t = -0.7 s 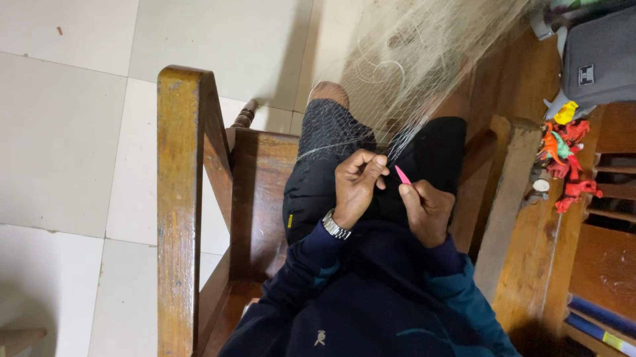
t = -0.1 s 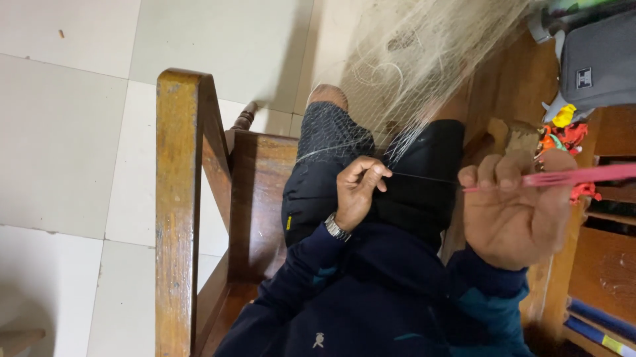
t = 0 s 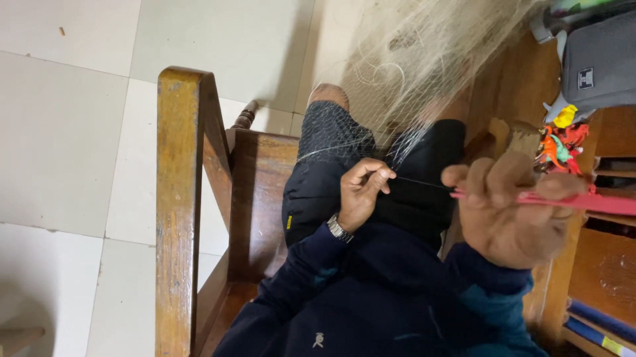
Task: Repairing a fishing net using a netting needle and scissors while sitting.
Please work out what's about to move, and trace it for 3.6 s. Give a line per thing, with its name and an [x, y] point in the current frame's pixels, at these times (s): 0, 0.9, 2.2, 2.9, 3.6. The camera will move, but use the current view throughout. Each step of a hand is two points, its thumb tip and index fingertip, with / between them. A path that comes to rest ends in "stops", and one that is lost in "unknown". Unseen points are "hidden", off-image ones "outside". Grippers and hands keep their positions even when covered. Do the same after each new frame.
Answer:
pink netting needle: [545, 199] [415, 168] [311, 212] [287, 296] [297, 301]
left hand: [385, 169]/[389, 171] [361, 165]/[378, 173] [359, 171]/[380, 171] [359, 167]/[376, 174] [361, 173]/[372, 178]
right hand: [552, 203]/[543, 191] [443, 174]/[429, 164] [336, 206]/[328, 194] [298, 299]/[296, 294] [310, 300]/[309, 301]

